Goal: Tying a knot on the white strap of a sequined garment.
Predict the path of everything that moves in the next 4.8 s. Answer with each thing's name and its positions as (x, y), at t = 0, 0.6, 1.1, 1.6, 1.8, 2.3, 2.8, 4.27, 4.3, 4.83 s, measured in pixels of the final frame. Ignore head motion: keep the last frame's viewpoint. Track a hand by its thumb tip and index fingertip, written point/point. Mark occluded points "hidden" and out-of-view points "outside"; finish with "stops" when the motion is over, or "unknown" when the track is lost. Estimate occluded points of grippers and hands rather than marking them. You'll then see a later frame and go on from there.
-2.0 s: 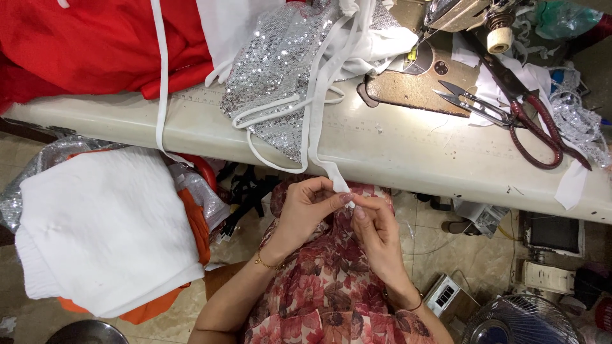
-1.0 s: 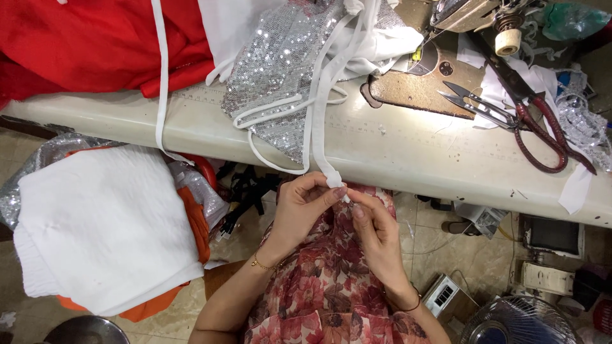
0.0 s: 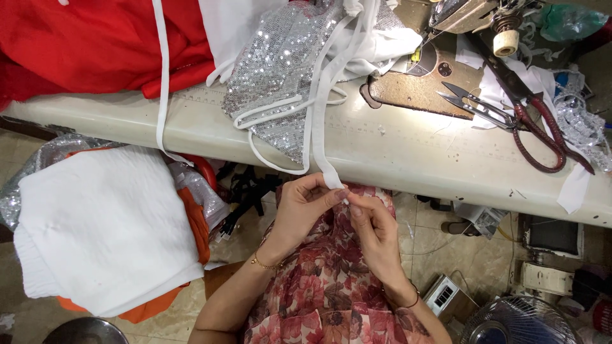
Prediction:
white fabric strap: (318, 134) (319, 133) (319, 134) (318, 134) (318, 134) (318, 134) (317, 134) (331, 113) stops
left hand: (342, 192)/(344, 190) (335, 189)/(338, 187) (337, 206)/(336, 202) (333, 188)/(330, 186) (332, 188)/(331, 187) (336, 194)/(332, 192) (331, 192)/(328, 191) (334, 166)/(335, 155) (334, 166)/(334, 156) (330, 168)/(328, 158)
right hand: (355, 210)/(348, 196) (354, 204)/(349, 197) (356, 206)/(353, 200) (354, 210)/(350, 202) (355, 210)/(351, 202) (353, 211)/(350, 202) (357, 203)/(357, 195) (354, 181)/(352, 172) stops

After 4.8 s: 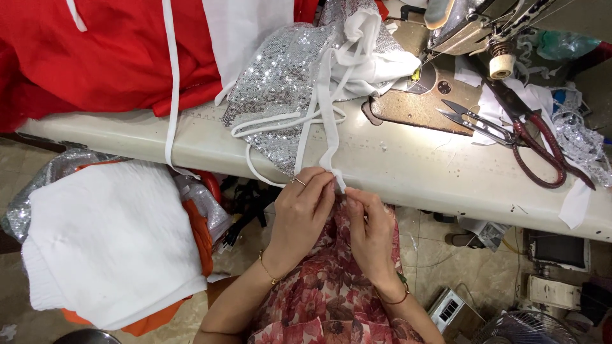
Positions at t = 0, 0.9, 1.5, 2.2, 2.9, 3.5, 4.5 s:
left hand: (331, 186)/(328, 176) (326, 195)/(323, 185) (332, 195)/(330, 185) (322, 184)/(319, 177) (326, 192)/(325, 183) (328, 202)/(324, 188) (322, 195)/(320, 185)
right hand: (351, 198)/(350, 191) (347, 203)/(340, 186) (351, 203)/(349, 190) (347, 204)/(343, 191) (349, 203)/(348, 194) (348, 209)/(339, 184) (347, 208)/(339, 188)

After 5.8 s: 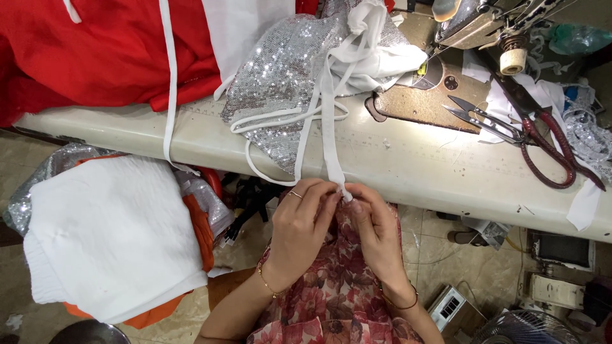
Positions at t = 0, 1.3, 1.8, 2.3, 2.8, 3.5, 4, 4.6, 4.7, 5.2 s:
white fabric strap: (328, 134) (328, 133) (329, 134) (330, 134) (330, 135) (344, 139) (414, 155) (299, 136) (298, 141) (310, 135)
left hand: (335, 198)/(331, 188) (330, 198)/(329, 185) (335, 201)/(333, 190) (333, 183)/(332, 172) (328, 167)/(344, 169) (338, 182)/(341, 181) (387, 190)/(390, 189) (291, 184)/(299, 176) (291, 184)/(297, 175) (303, 182)/(310, 177)
right hand: (354, 203)/(347, 187) (354, 205)/(347, 190) (356, 204)/(350, 188) (361, 200)/(359, 187) (358, 200)/(355, 188) (355, 200)/(353, 185) (394, 212)/(405, 194) (320, 196)/(317, 178) (321, 199)/(319, 179) (329, 201)/(325, 180)

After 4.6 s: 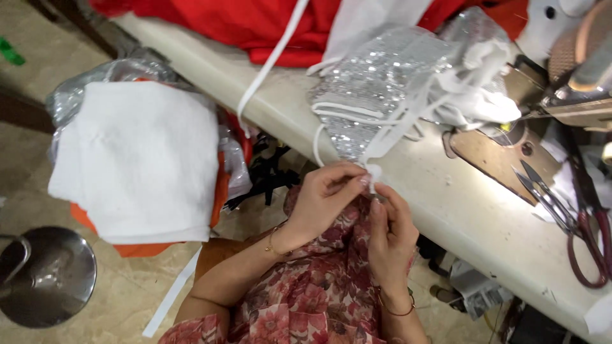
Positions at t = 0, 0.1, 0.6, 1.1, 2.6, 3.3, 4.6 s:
white fabric strap: (385, 141) (383, 145) (393, 145) (394, 146) (394, 153) (395, 154) (395, 148)
left hand: (363, 182)/(370, 178) (363, 182)/(369, 176) (369, 185)/(374, 183) (375, 191)/(374, 181) (381, 200)/(387, 193) (378, 196)/(377, 190) (390, 203)/(394, 202)
right hand: (377, 204)/(381, 186) (378, 207)/(383, 188) (383, 212)/(386, 191) (385, 213)/(386, 196) (390, 220)/(379, 205) (393, 221)/(380, 206) (397, 219)/(391, 212)

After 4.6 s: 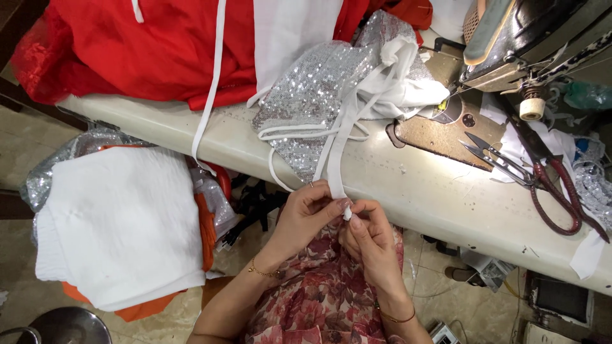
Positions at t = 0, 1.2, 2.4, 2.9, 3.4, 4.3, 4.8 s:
white fabric strap: (337, 153) (351, 138) (350, 143) (348, 143) (348, 146) stops
thin metal turning rod: hidden (376, 226) (362, 229) (373, 213) (374, 209) (370, 208) hidden
left hand: (343, 205)/(348, 203) (360, 168)/(366, 169) (365, 175)/(367, 180) (358, 166)/(360, 171) (359, 177)/(363, 178) (350, 172)/(357, 171) (354, 177)/(359, 173)
right hand: (357, 218)/(352, 213) (374, 188)/(375, 176) (372, 194)/(373, 185) (376, 207)/(375, 197) (371, 218)/(371, 195) (373, 214)/(369, 194) (373, 213)/(370, 195)

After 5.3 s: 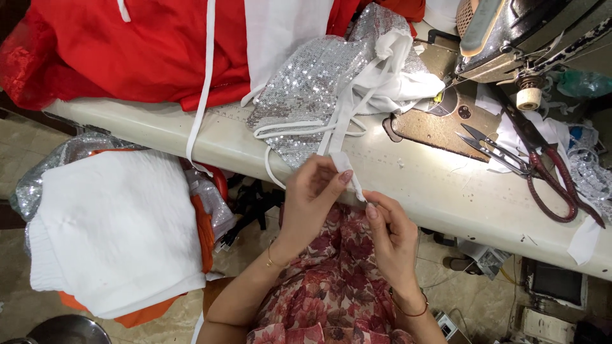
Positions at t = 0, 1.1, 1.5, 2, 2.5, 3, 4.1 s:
left hand: (347, 176)/(345, 171) (334, 183)/(332, 175) (331, 186)/(327, 172) (329, 179)/(328, 173) (331, 117)/(345, 128) (369, 176)/(360, 177) (350, 177)/(351, 178)
right hand: (371, 208)/(366, 194) (366, 211)/(363, 199) (364, 211)/(361, 199) (362, 210)/(363, 201) (382, 210)/(382, 202) (390, 208)/(393, 199) (367, 209)/(368, 197)

